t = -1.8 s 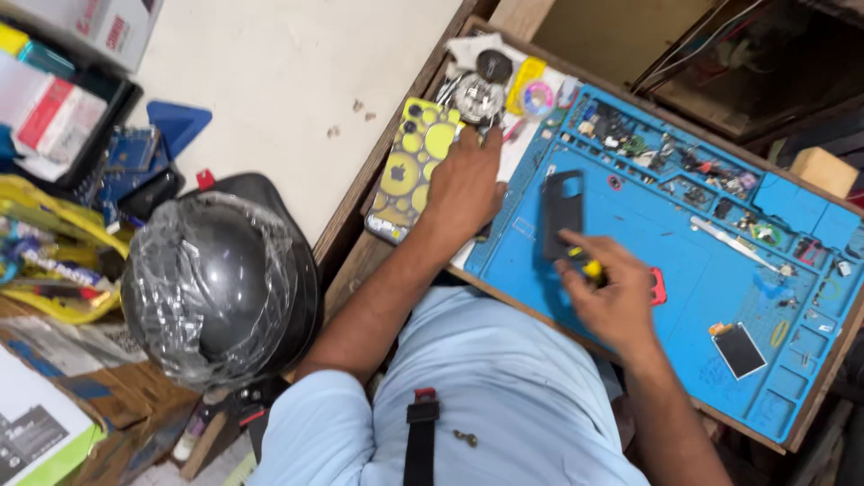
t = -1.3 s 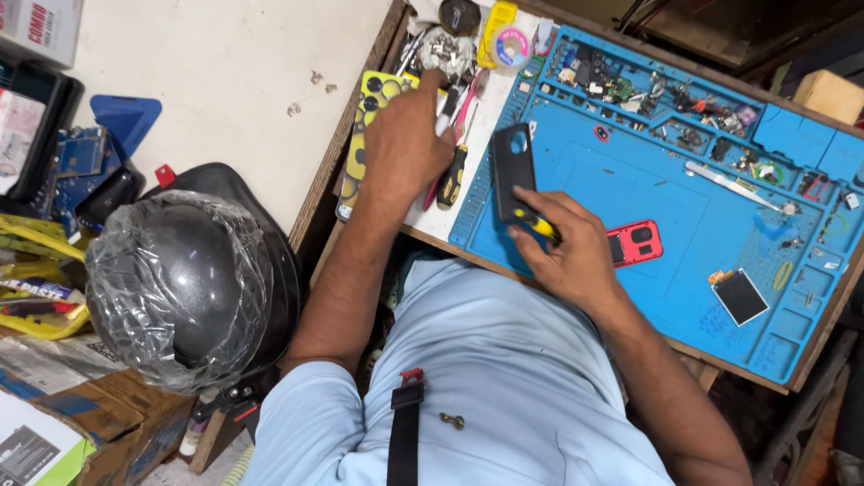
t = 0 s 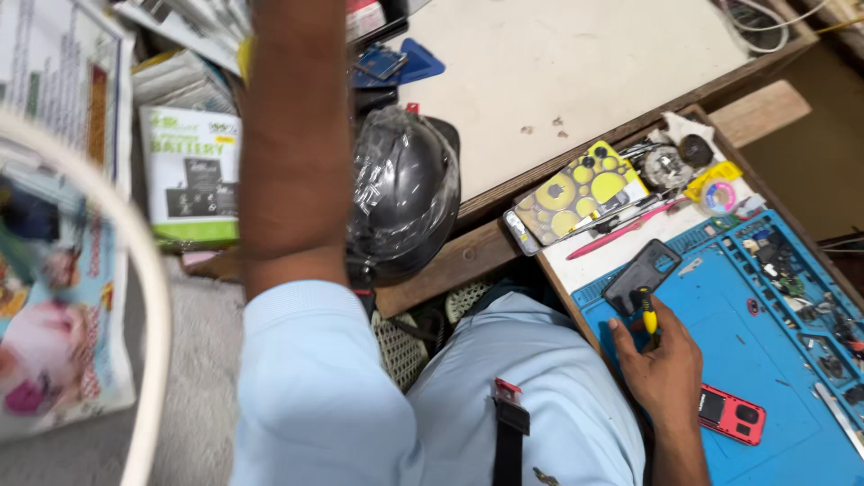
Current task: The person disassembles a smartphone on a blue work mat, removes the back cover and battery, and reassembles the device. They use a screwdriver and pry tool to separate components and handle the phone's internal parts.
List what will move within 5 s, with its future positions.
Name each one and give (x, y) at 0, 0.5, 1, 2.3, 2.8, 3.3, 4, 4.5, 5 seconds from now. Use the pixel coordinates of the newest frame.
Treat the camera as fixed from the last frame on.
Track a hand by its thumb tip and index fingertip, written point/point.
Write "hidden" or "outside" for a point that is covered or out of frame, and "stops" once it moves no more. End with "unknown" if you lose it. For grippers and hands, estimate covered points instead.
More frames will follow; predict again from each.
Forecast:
pink toothbrush: (621, 231) (621, 231) (621, 231) hidden hidden (283, 32) stops

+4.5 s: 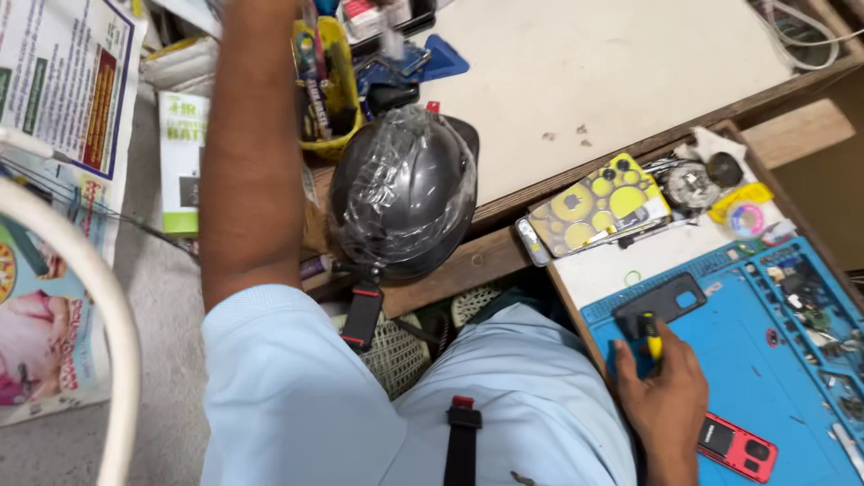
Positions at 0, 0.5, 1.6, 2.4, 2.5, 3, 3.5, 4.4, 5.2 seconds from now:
yellow precision screwdriver: (653, 342) (658, 332) (675, 317) (654, 327) (649, 326) (644, 317) (653, 305) (714, 311) (725, 317)
yellow bubble-pattern back cover: (595, 205) (595, 205) (595, 205) (595, 205) (595, 205) (595, 205) (595, 205) (618, 194) (652, 205)
gray smartphone midframe: (533, 243) (533, 243) (533, 243) (533, 243) (533, 243) (533, 243) (533, 243) (538, 227) (559, 223)
right hand: (616, 346)/(655, 322) (620, 335)/(661, 312) (633, 326)/(668, 301) (615, 332)/(653, 306) (612, 332)/(651, 308) (612, 325)/(649, 302) (631, 320)/(656, 293) (687, 337)/(719, 312) (682, 338)/(728, 318)

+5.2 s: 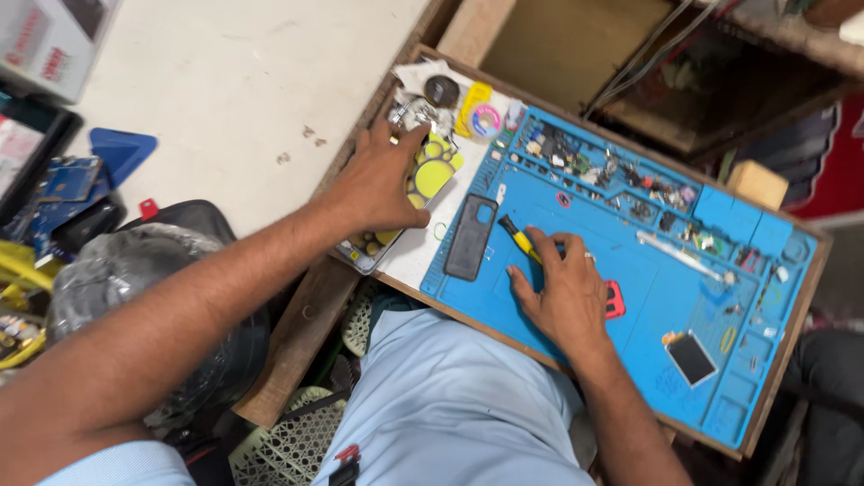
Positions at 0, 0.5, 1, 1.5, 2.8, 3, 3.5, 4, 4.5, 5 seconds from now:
yellow precision screwdriver: (524, 243) (571, 234) stops
red keypad phone: (612, 300) (612, 300) (612, 300) (612, 300) (612, 300) (612, 300) (616, 318) (649, 274) (659, 287) (659, 287)
yellow bubble-pattern back cover: (412, 189) (512, 207) (493, 205) (493, 205) (493, 205) (493, 205) (493, 205) (493, 205) (503, 214) (517, 216)
gray smartphone midframe: (358, 257) (456, 263) (451, 248) stops
opened smartphone with battery: hidden (386, 198) (386, 198) (386, 198) (386, 198) (386, 198) (424, 217) (416, 211) (409, 219) (474, 259)
white battery with yellow edges: hidden hidden hidden hidden (501, 120) (525, 127) (528, 162) stops
left hand: (422, 222)/(425, 126) (516, 242)/(543, 150) (335, 219)/(328, 188) (321, 215)/(303, 190) (393, 142)/(384, 123) (420, 129)/(412, 105) (434, 251)/(396, 210) (412, 259)/(399, 164) (402, 260)/(387, 175) (428, 270)/(486, 222)
right hand: (516, 272)/(531, 231) (560, 288)/(585, 253) (439, 226)/(413, 184) (430, 195)/(379, 158) (524, 136)/(524, 130) (540, 143)/(546, 136) (616, 340)/(623, 291) (616, 288)/(651, 262) (511, 258)/(509, 218) (535, 265)/(530, 229)

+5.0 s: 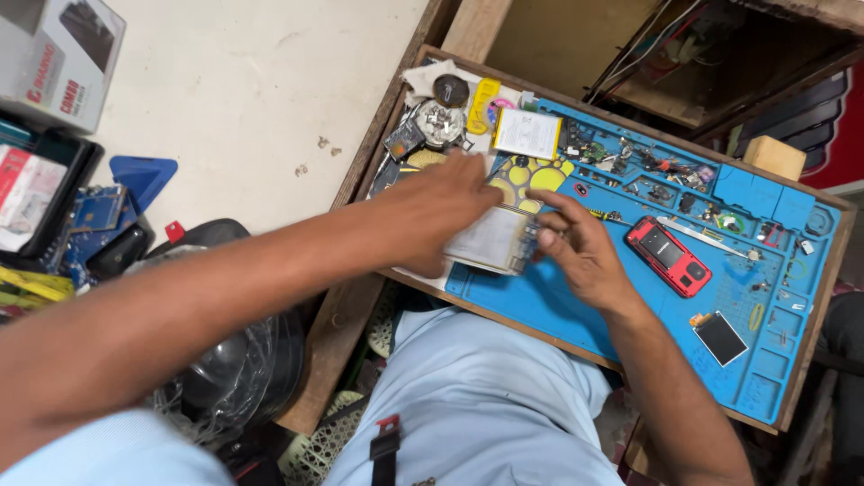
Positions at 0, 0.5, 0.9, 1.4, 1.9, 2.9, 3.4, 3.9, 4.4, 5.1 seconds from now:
yellow bubble-pattern back cover: (524, 186) (524, 186) (514, 192) (489, 195) (450, 169) (433, 157) (426, 165) stops
gray smartphone midframe: (458, 226) (458, 226) (458, 226) (458, 226) (458, 226) (487, 209) (493, 211) (555, 236) (574, 243) (605, 269)
opened smartphone with battery: (483, 238) (641, 297) (591, 295) (593, 282) (594, 288) (597, 297) (593, 298) (591, 294) (615, 295) (612, 281)
right hand: (546, 237)/(539, 200) (696, 319)/(688, 296) (635, 307)/(627, 286) (595, 329)/(627, 269) (596, 334)/(626, 275) (597, 337)/(631, 284) (593, 338)/(628, 283) (590, 333)/(629, 276) (621, 313)/(663, 273) (603, 342)/(658, 300)

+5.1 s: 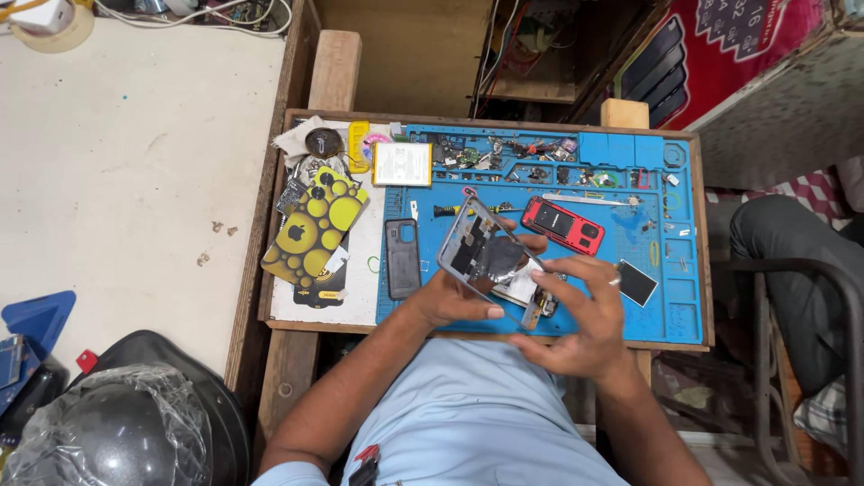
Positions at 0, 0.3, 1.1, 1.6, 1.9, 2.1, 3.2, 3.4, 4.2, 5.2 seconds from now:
gray smartphone midframe: (497, 263) (494, 259) (562, 259) (565, 267) (524, 261) (533, 243) (571, 247) (561, 252) (563, 262) (576, 212)
opened smartphone with battery: (524, 283) (524, 283) (524, 283) (524, 283) (524, 283) (524, 283) (524, 283) (524, 283) (524, 283) (507, 264)
left hand: (500, 315)/(512, 221) (507, 311)/(508, 224) (501, 289)/(494, 257) (471, 245)/(476, 268) (464, 235)/(476, 253) (459, 235)/(468, 256) (469, 246)/(473, 262) (454, 244)/(458, 256) (453, 264)/(443, 247) (461, 290)/(478, 237)
right hand: (515, 328)/(539, 275) (504, 294)/(515, 261) (532, 272)/(540, 226) (538, 259)/(563, 206) (511, 305)/(535, 253) (572, 273)/(619, 220) (524, 281)/(518, 261) (524, 278)/(520, 265) (529, 281)/(529, 271) (584, 240)/(586, 234)

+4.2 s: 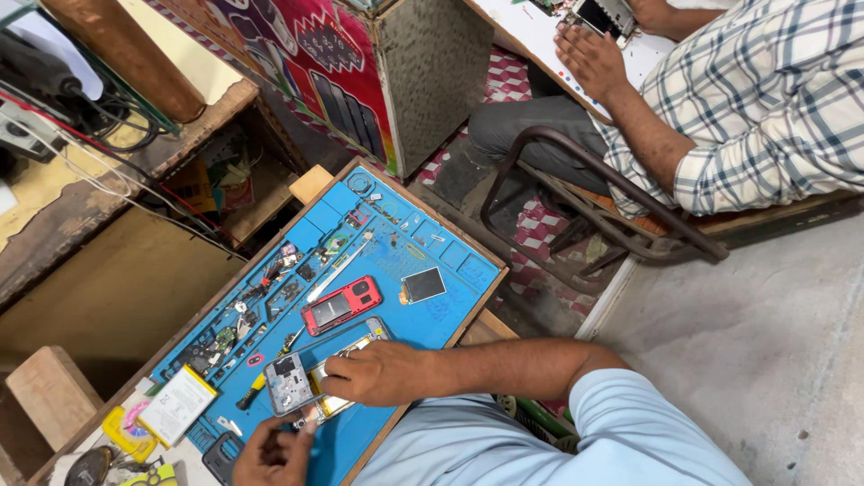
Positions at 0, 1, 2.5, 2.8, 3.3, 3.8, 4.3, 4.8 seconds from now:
gray smartphone midframe: (328, 369) (323, 312) (314, 321) (318, 311) (319, 312) (311, 359) (319, 375) (307, 385)
opened smartphone with battery: (337, 378) (325, 390) (324, 386) (316, 393) (314, 400) (311, 397) (323, 396) (311, 404)
left hand: (309, 421)/(294, 414) (316, 448)/(282, 400) (338, 431)/(286, 395) (304, 450)/(258, 398) (300, 456)/(264, 411) (311, 440)/(258, 410) (319, 437)/(268, 393) (308, 443)/(258, 394)
right hand: (347, 387)/(338, 381) (345, 322)/(341, 317) (337, 331)/(332, 327) (342, 325)/(339, 319) (346, 331)/(340, 326) (336, 387)/(324, 384) (351, 399)/(338, 388) (334, 406)/(320, 396)

